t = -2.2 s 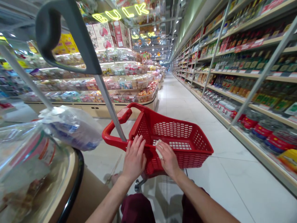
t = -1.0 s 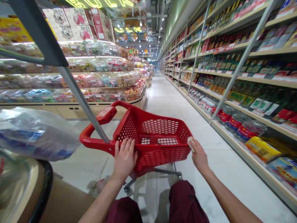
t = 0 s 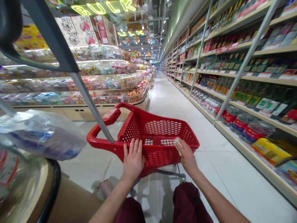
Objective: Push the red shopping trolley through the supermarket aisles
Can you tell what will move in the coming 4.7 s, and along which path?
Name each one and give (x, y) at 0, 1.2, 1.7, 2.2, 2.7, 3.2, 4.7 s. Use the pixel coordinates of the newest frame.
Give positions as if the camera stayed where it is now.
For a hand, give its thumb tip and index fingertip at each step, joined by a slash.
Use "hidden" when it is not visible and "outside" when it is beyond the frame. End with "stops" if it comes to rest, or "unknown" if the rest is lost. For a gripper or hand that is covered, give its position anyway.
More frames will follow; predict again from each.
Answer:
small white wiping cloth: (177, 143) (185, 143) (184, 143) (171, 144) (184, 144) (172, 143) (173, 142)
left hand: (142, 154)/(142, 141) (149, 159)/(148, 143) (149, 159)/(147, 143) (148, 160)/(147, 144) (148, 161)/(148, 145) (148, 162)/(148, 145) (150, 159)/(151, 144)
right hand: (188, 153)/(180, 143) (188, 152)/(180, 142) (187, 151)/(181, 141) (180, 152)/(173, 144) (184, 151)/(177, 142) (177, 153)/(170, 144) (179, 150)/(173, 141)

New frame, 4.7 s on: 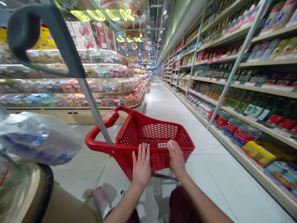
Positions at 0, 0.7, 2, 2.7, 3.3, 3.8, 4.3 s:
small white wiping cloth: (170, 145) (178, 145) (173, 144) (165, 145) (177, 146) (156, 145) (134, 145)
left hand: (148, 162)/(148, 147) (150, 163)/(151, 147) (151, 163)/(152, 148) (151, 163)/(153, 147) (151, 163)/(152, 148) (171, 157)/(172, 142) (133, 150)/(138, 143)
right hand: (175, 153)/(170, 143) (181, 152)/(175, 144) (181, 153)/(174, 144) (173, 155)/(166, 146) (177, 153)/(171, 143) (175, 157)/(175, 141) (179, 158)/(175, 145)

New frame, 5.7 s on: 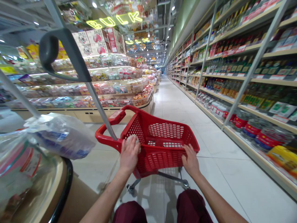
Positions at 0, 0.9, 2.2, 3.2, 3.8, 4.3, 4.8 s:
small white wiping cloth: (136, 142) (142, 142) (136, 140) (151, 144) (137, 139) (133, 138) (142, 142)
left hand: (136, 148)/(139, 144) (144, 150)/(149, 146) (140, 148)/(145, 144) (153, 152)/(157, 150) (139, 146)/(145, 142) (135, 146)/(141, 140) (143, 148)/(148, 145)
right hand: (184, 155)/(182, 146) (186, 155)/(183, 146) (187, 153)/(183, 146) (186, 153)/(181, 145) (174, 156)/(167, 146) (176, 157)/(169, 147) (177, 157)/(169, 147)

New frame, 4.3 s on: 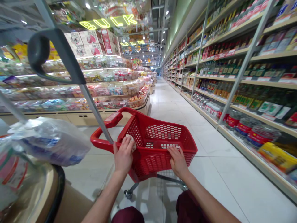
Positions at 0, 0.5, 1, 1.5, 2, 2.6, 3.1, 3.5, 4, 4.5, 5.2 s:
red shopping trolley: (153, 144) (154, 144) (153, 145) (150, 143) (148, 143) (151, 149) (149, 159) stops
small white wiping cloth: (130, 141) (139, 145) (151, 148) (144, 149) (174, 150) (179, 152) (180, 154) (183, 153) (197, 154) (199, 158) (191, 156)
left hand: (132, 149)/(138, 143) (140, 151)/(146, 148) (151, 156)/(158, 150) (135, 152)/(137, 146) (138, 150)/(140, 146) (140, 156)/(143, 153) (140, 166)/(143, 161) (140, 167)/(144, 162) (140, 170)/(144, 162) stops
right hand: (174, 159)/(167, 149) (174, 159)/(167, 149) (174, 159)/(167, 150) (144, 156)/(141, 146) (179, 156)/(171, 147) (177, 160)/(176, 151) (189, 163)/(181, 154) (193, 163)/(184, 155) (198, 166)/(190, 156) (202, 171)/(194, 158) (191, 164)/(189, 154)

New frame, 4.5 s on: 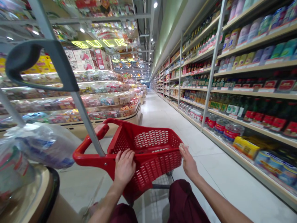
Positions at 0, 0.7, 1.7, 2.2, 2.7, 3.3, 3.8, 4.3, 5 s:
red shopping trolley: (140, 151) (141, 151) (146, 152) (146, 149) (147, 152) (146, 151) (147, 153) (146, 156) (146, 159)
small white wiping cloth: (181, 147) (176, 147) (184, 167) (179, 150) (168, 161) (156, 155) (147, 162) (133, 171) (111, 186)
left hand: (133, 160)/(137, 154) (133, 161)/(137, 155) (134, 158)/(137, 153) (136, 157)/(139, 153) (135, 161)/(139, 152) (133, 165)/(138, 154) (132, 169)/(138, 157) (106, 175)/(111, 158) (102, 169)/(107, 153)
right hand: (185, 157)/(178, 147) (176, 154)/(174, 146) (191, 175)/(180, 164) (187, 167)/(179, 157) (177, 172)/(166, 164) (166, 172)/(156, 165) (154, 173)/(144, 169) (140, 177)/(131, 174) (124, 182)/(105, 185)

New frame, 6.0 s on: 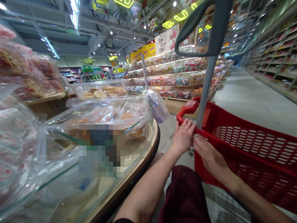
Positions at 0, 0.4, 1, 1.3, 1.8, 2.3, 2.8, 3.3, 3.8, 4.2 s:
red shopping trolley: (239, 152) (237, 147) (253, 151) (252, 153) (251, 153) (251, 153) (242, 144) (237, 142) (238, 144) (240, 143)
small white wiping cloth: (196, 139) (191, 118) (204, 67) (229, 99) (253, 149) (268, 155) (265, 154) outside outside outside
left hand: (190, 133)/(196, 125) (183, 130)/(189, 119) (182, 130)/(191, 120) (185, 132)/(192, 121) (215, 145)/(216, 134) (224, 149)/(225, 138) (217, 151)/(227, 140) stops
right hand: (205, 147)/(193, 140) (198, 126)/(187, 123) (215, 91)/(199, 87) (228, 108)/(215, 98) (252, 155)/(240, 143) (277, 169)/(257, 151) outside/(278, 158) outside unknown

